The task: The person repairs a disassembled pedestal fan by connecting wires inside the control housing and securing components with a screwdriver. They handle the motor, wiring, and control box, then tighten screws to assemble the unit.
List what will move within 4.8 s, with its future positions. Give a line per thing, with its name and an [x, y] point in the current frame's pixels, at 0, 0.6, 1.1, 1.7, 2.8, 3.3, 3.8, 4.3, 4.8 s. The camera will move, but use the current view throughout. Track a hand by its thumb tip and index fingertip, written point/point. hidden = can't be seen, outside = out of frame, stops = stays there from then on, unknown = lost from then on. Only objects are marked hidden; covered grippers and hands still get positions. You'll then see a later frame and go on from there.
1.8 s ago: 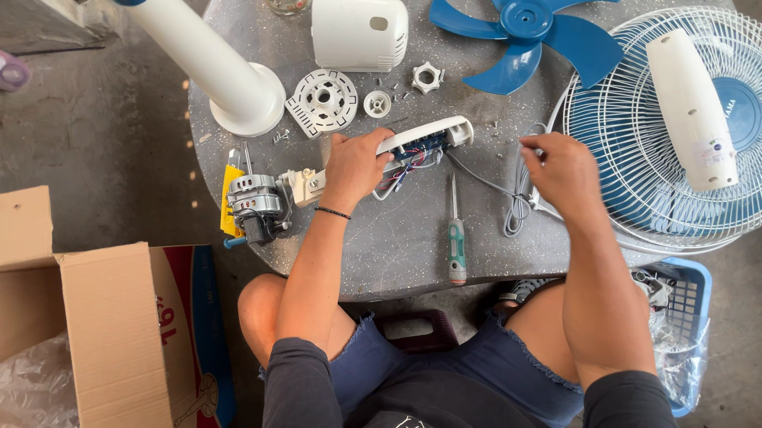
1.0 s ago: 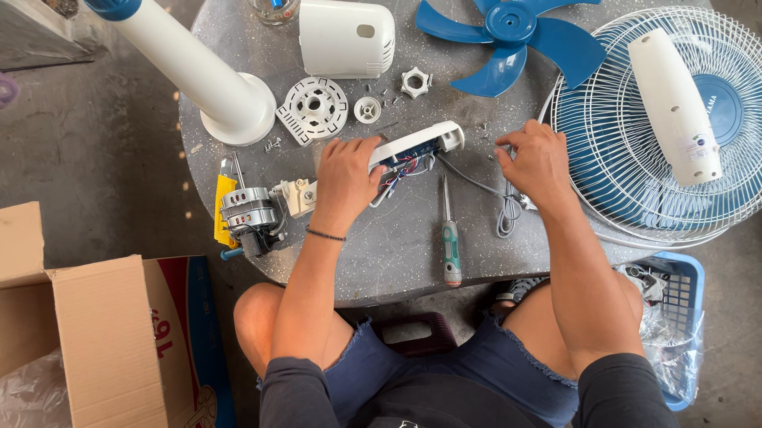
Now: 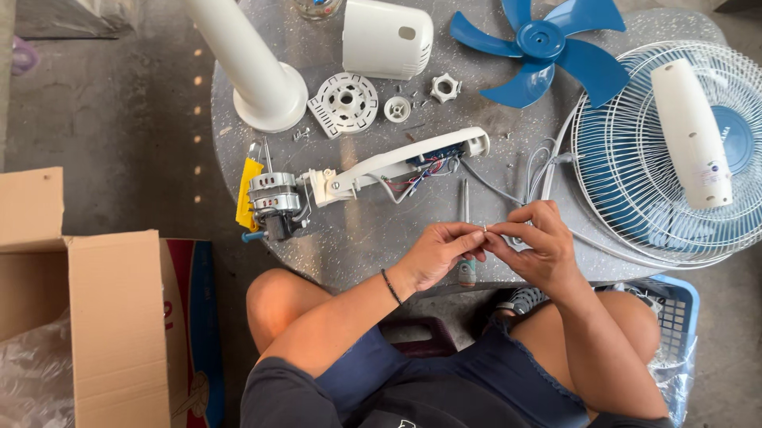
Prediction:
green-handled screwdriver: [467, 222] [467, 222] [465, 313] [457, 345] [502, 266] [468, 246] [444, 229] [445, 226] [441, 219]
small silver screw: [485, 228] [441, 250] [411, 265] [414, 295] [486, 198] [445, 191] [417, 177] [418, 174] hidden
left hand: [479, 237]/[492, 236] [455, 238]/[463, 236] [403, 268]/[409, 264] [404, 294]/[413, 289] [389, 225]/[385, 214] [398, 162]/[416, 135] [401, 162]/[414, 141] [409, 166]/[418, 140] [411, 167]/[418, 140]
right hand: [484, 236]/[492, 224] [465, 270]/[490, 242] [482, 336]/[480, 304] [465, 366]/[469, 340] [507, 291]/[510, 263] [474, 268]/[478, 246] [451, 250]/[456, 229] [452, 246]/[458, 225] [448, 240]/[454, 217]

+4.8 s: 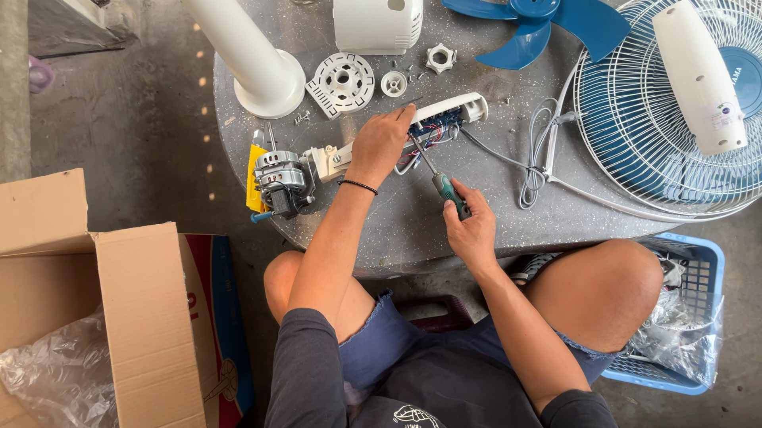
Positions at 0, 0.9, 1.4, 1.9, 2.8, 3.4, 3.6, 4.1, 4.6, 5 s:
green-handled screwdriver: [439, 181] [436, 179] [434, 177] [435, 178] [439, 182] [443, 182] [472, 198] [568, 123] [561, 120] [580, 154]
small silver screw: hidden hidden hidden hidden hidden [522, 115] [522, 115] [522, 115] [532, 86] [517, 103]
left hand: [406, 135]/[411, 106] [401, 130]/[412, 104] [404, 130]/[413, 106] [400, 132]/[409, 108] [407, 128]/[420, 109] [403, 124]/[413, 108] [402, 121]/[414, 102] [400, 134]/[416, 106] [407, 131]/[418, 103] [455, 138]/[453, 103]
right hand: [448, 202]/[453, 179] [433, 193]/[453, 190] [439, 185]/[441, 196] [430, 196]/[451, 188] [435, 195]/[455, 190] [442, 197]/[461, 185] [478, 214]/[491, 194] [572, 136]/[586, 116] [563, 131]/[575, 115] [584, 170]/[602, 146]

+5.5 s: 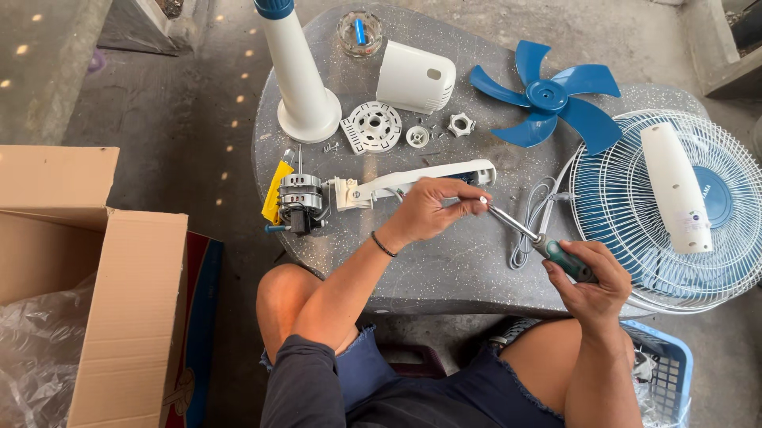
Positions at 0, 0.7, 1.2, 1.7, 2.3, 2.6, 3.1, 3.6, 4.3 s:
green-handled screwdriver: [542, 244] [534, 244] [528, 246] [541, 232] [502, 228] [500, 225] [498, 222] [493, 220] [494, 217]
white fan control housing with motor and wiring: [388, 183] [388, 183] [388, 183] [388, 183] [402, 176] stops
small silver screw: [483, 200] [483, 206] [475, 213] [511, 187] [493, 181] hidden hidden hidden hidden
left hand: [480, 209]/[489, 198] [472, 212]/[480, 205] [460, 212]/[472, 210] [459, 214]/[451, 159] [448, 194]/[463, 165] stops
right hand: [547, 261]/[566, 242] [541, 263]/[556, 245] [539, 261]/[546, 248] [544, 251]/[563, 238] [498, 242]/[515, 235] [496, 238]/[513, 231] [493, 234]/[509, 227] [489, 232]/[507, 237] [492, 230]/[506, 235]

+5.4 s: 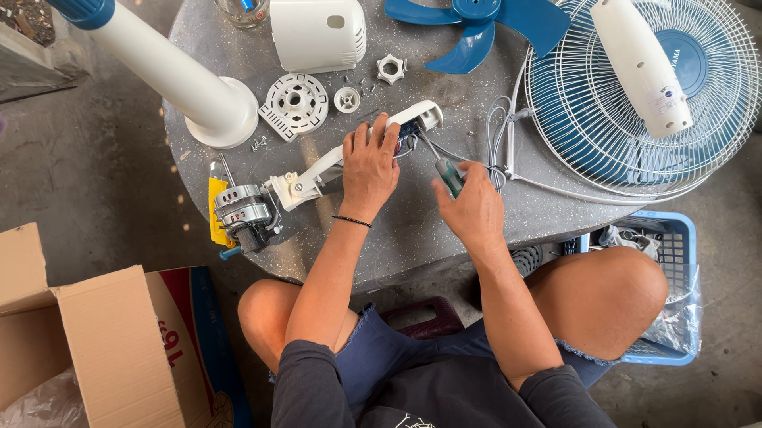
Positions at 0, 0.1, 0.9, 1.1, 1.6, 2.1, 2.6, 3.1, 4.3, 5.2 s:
green-handled screwdriver: [444, 166] [443, 165] [446, 167] [448, 167] [448, 167] [446, 168] [447, 167] [447, 167] [446, 168] [418, 210]
left hand: [392, 161]/[395, 125] [393, 160]/[396, 125] [393, 162]/[390, 115] [397, 163]/[390, 116] [360, 167]/[354, 141] [367, 160]/[360, 141] [361, 156]/[360, 140] [361, 154]/[362, 142] stops
right hand: [441, 180]/[463, 174] [440, 184]/[464, 173] [444, 181]/[460, 174] [445, 182]/[462, 170] [448, 186]/[460, 170] [444, 185]/[458, 170] [446, 181]/[460, 172] [445, 186]/[464, 172] [444, 179]/[462, 180] [421, 225]/[438, 207]

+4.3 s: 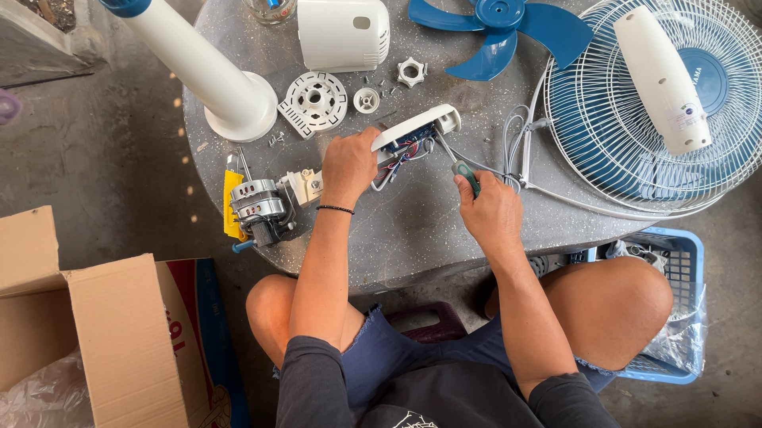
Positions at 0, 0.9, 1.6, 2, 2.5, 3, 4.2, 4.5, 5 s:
green-handled screwdriver: [460, 169] [431, 208] [419, 199] [414, 198] [415, 199] [416, 199] [457, 216] [443, 211] [447, 209]
left hand: [376, 153]/[377, 139] [375, 155]/[376, 145] [375, 155]/[375, 147] [375, 156]/[375, 147] [372, 154]/[375, 144] [376, 156]/[374, 146] [391, 164]/[384, 137] stops
right hand: [457, 179]/[474, 181] [432, 223]/[450, 207] [418, 216]/[434, 201] [415, 214]/[425, 200] [414, 211]/[426, 201] [415, 214]/[429, 199] [463, 234]/[470, 214] [452, 226]/[453, 204] [451, 224]/[456, 201]

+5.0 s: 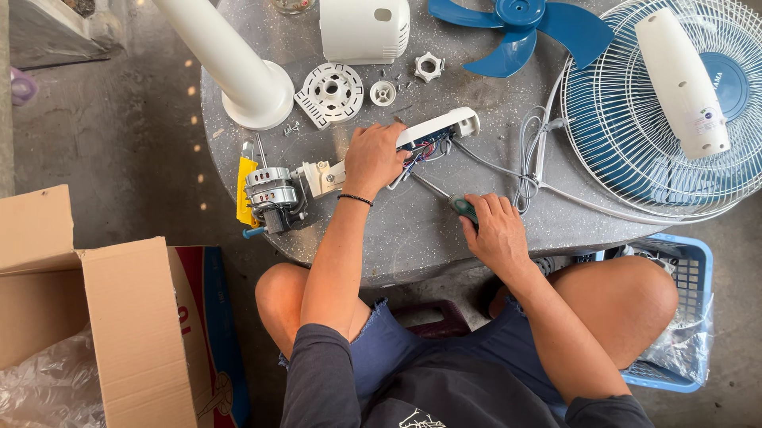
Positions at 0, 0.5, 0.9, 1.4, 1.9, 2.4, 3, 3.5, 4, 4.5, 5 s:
left hand: [407, 156]/[404, 131] [414, 164]/[402, 129] [412, 154]/[403, 126] [411, 152]/[404, 127] [411, 154]/[404, 129] [410, 152]/[404, 128] [395, 146]/[391, 109] [396, 187]/[392, 184] [389, 203]/[375, 196] [391, 192]/[372, 184] [305, 229]/[262, 173]
right hand: [462, 219]/[469, 196] [457, 150]/[451, 102] [444, 141]/[430, 109] [459, 132]/[429, 105] [446, 139]/[430, 119] [461, 127]/[426, 99] [502, 185]/[491, 161] [451, 177]/[454, 164] [434, 157]/[441, 153] [467, 168]/[473, 157] [487, 216]/[492, 190]

